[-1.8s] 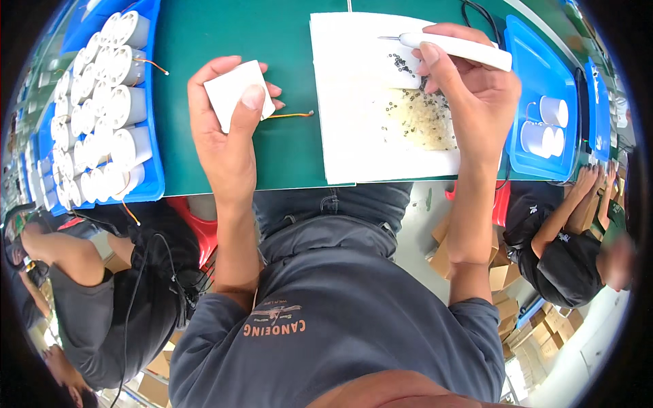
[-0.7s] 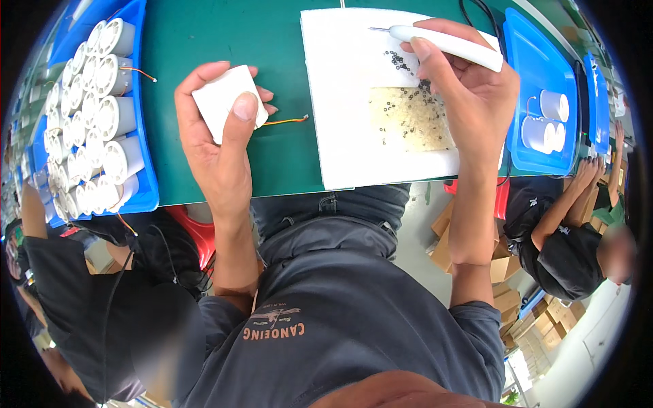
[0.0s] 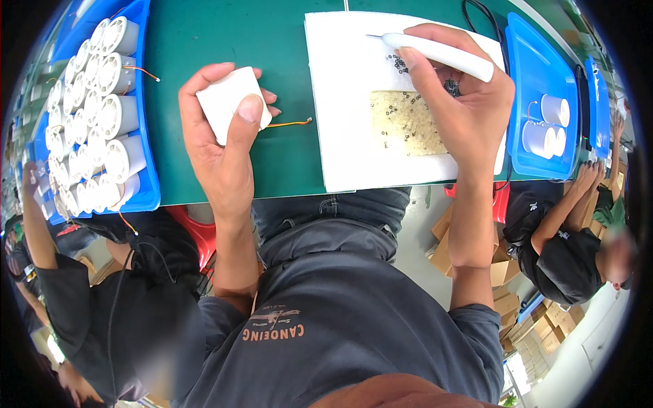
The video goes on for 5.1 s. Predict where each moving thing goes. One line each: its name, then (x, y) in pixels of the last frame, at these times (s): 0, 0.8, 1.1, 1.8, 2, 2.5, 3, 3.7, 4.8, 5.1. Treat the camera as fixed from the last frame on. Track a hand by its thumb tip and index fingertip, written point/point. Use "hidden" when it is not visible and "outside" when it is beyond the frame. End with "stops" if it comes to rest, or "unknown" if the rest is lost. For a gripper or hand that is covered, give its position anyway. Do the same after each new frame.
white pen-shaped tool with metal tip: (439, 52) (468, 78) (463, 78) (459, 105) (443, 128) (488, 131) (506, 144) (436, 122) (554, 157) (551, 124)
white cylindrical housing with wire: (233, 104) (233, 104) (233, 104) (276, 30) (347, 16) (439, 74) (420, 41) (414, 30) hidden hidden
white cylindrical housing with wire: (539, 140) (539, 140) (539, 140) (539, 140) (539, 140) (539, 140) (539, 140) (539, 140) (536, 141) (475, 73)
right hand: (407, 55)/(411, 35) (448, 77)/(444, 59) (441, 79)/(440, 60) (448, 116)/(453, 84) (436, 135)/(444, 100) (489, 140)/(494, 104) (499, 155)/(515, 124) (429, 125)/(437, 94) (543, 143)/(548, 140) (557, 123)/(554, 95)

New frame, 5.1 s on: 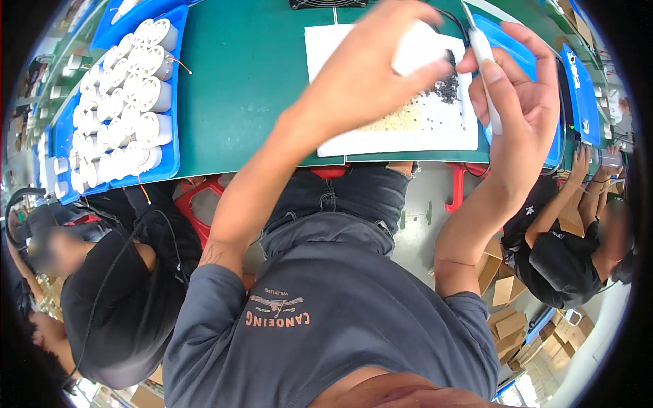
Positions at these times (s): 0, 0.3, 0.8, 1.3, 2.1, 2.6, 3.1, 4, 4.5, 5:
white pen-shaped tool with metal tip: (487, 71) (436, 48) (413, 52) (404, 53) (428, 65) (426, 75) (370, 92) (356, 63) (544, 136) (467, 57)
white cylindrical housing with wire: (420, 51) (251, 71) (261, 90) (261, 91) (261, 92) (263, 61) (317, 35) (293, 2) hidden hidden
white cylindrical housing with wire: (532, 123) (532, 123) (532, 123) (532, 123) (532, 123) (532, 123) (532, 123) (532, 123) (528, 131) (312, 71)
left hand: (436, 60)/(424, 12) (242, 53)/(251, 50) (249, 72)/(261, 69) (253, 70)/(260, 70) (247, 73)/(264, 70) (231, 49)/(259, 43) (276, 21)/(314, 22) outside outside (332, 70)/(325, 47)
right hand: (488, 67)/(485, 51) (414, 59)/(406, 16) (388, 50)/(388, 40) (380, 57)/(383, 43) (404, 63)/(405, 54) (409, 77)/(407, 57) (361, 97)/(360, 68) (370, 67)/(371, 44) (535, 133)/(539, 131) (466, 70)/(474, 36)

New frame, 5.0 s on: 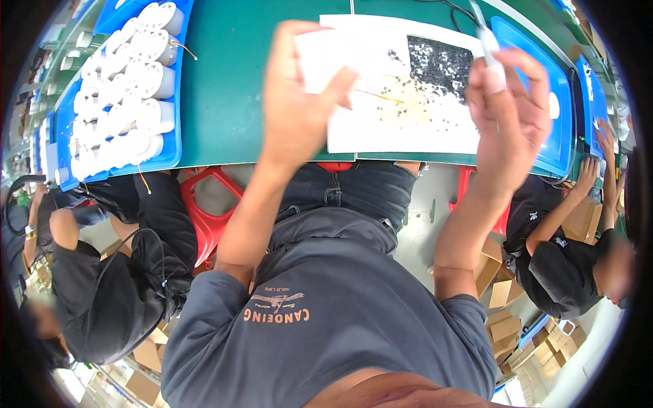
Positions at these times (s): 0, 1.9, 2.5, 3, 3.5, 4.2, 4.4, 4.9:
white pen-shaped tool with metal tip: (493, 61) (419, 65) (456, 81) (451, 82) (454, 82) (466, 97) (478, 106) (411, 116)
white cylindrical housing with wire: (326, 61) (261, 85) (260, 85) (259, 86) (250, 61) (394, 83) (392, 78) (365, 32)
left hand: (349, 62)/(342, 37) (236, 68)/(260, 64) (235, 70)/(261, 60) (231, 69)/(259, 59) (207, 51)/(248, 37) (418, 84)/(435, 56) (409, 65)/(417, 54) (331, 2)/(364, 13)
right hand: (492, 74)/(501, 40) (397, 66)/(398, 52) (438, 77)/(442, 65) (433, 79)/(436, 66) (441, 81)/(440, 66) (456, 101)/(472, 82) (469, 109)/(487, 89) (404, 119)/(409, 88)

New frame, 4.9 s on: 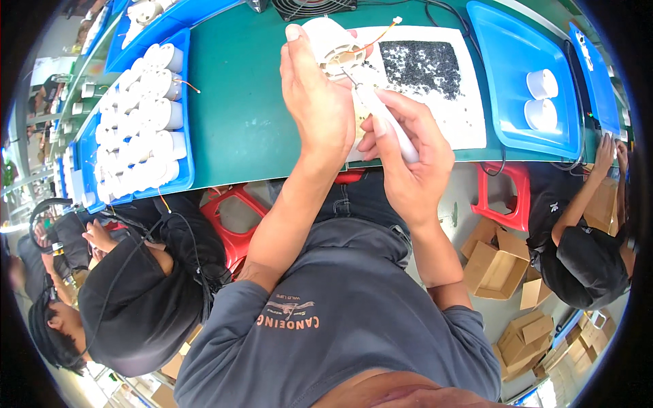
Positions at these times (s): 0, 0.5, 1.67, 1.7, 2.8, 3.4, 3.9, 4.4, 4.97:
white pen-shaped tool with metal tip: (385, 120) (378, 116) (425, 52) (459, 58) (413, 36) (391, 50) (388, 50) (407, 55) (401, 66)
white cylindrical housing with wire: (333, 48) (326, 52) outside outside hidden hidden hidden hidden hidden
white cylindrical housing with wire: (541, 114) (541, 114) (541, 114) (541, 114) (270, 115) (281, 124) (280, 123) (275, 121) (266, 119)
left hand: (289, 30)/(328, 31) (302, 42)/(322, 35) outside outside (250, 100)/(262, 90) (247, 102)/(262, 91) (249, 101)/(260, 90) (247, 102)/(260, 90) (233, 103)/(255, 90)
right hand: (378, 124)/(379, 94) (371, 120)/(372, 92) (413, 74)/(414, 51) (453, 78)/(457, 56) (393, 40)/(385, 16) (370, 56)/(373, 43) (369, 59)/(369, 43) (390, 59)/(388, 48) (388, 73)/(388, 55)

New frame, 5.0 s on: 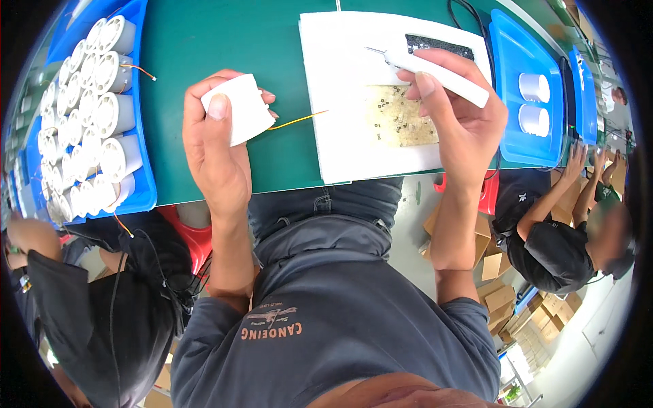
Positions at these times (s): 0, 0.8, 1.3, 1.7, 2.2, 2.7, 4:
white pen-shaped tool with metal tip: (438, 74) (426, 71) (437, 68) (472, 103) (462, 101) (443, 117) (390, 72)
white cylindrical housing with wire: (239, 108) (238, 109) (235, 107) (236, 106) (234, 105) (257, 45) outside
left hand: (209, 99)/(237, 78) (214, 98)/(235, 82) (206, 99)/(236, 78) (199, 99)/(231, 74) (195, 98)/(224, 77) (188, 42)/(247, 18) outside
right hand: (421, 79)/(422, 56) (412, 74)/(410, 49) (425, 74)/(420, 51) (463, 99)/(460, 83) (454, 98)/(451, 82) (436, 119)/(436, 88) (396, 78)/(382, 52)

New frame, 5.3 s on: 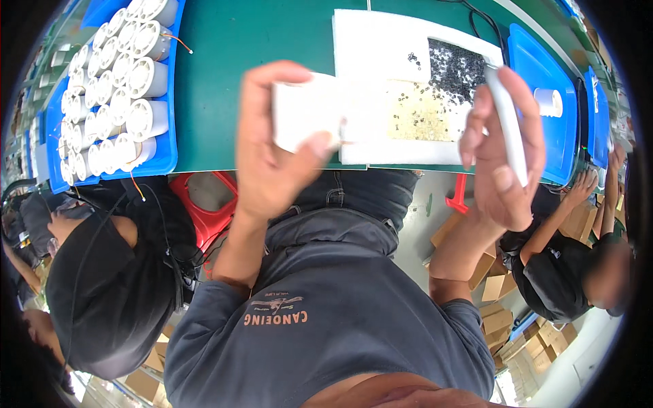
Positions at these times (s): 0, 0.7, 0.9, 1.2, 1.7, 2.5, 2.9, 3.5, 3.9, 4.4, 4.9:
white pen-shaped tool with metal tip: (507, 122) (432, 83) (431, 84) (428, 82) (482, 97) (477, 100) (476, 102) (408, 102) (409, 105) (393, 70) (546, 158)
white cylindrical housing with wire: (308, 112) (265, 107) (265, 107) (263, 107) (258, 108) (251, 105) (255, 64) (318, 18) (330, 20) outside hidden
left hand: (327, 125)/(313, 72) (243, 83)/(264, 70) (242, 85)/(263, 69) unknown
right hand: (504, 145)/(512, 70) (403, 82)/(405, 61) (404, 82)/(404, 61) (401, 82)/(402, 59) (464, 87)/(467, 74) (464, 93)/(465, 82) (468, 103)/(457, 84) (397, 105)/(402, 73) (401, 105)/(406, 74) (403, 76)/(401, 47) (537, 146)/(543, 138)

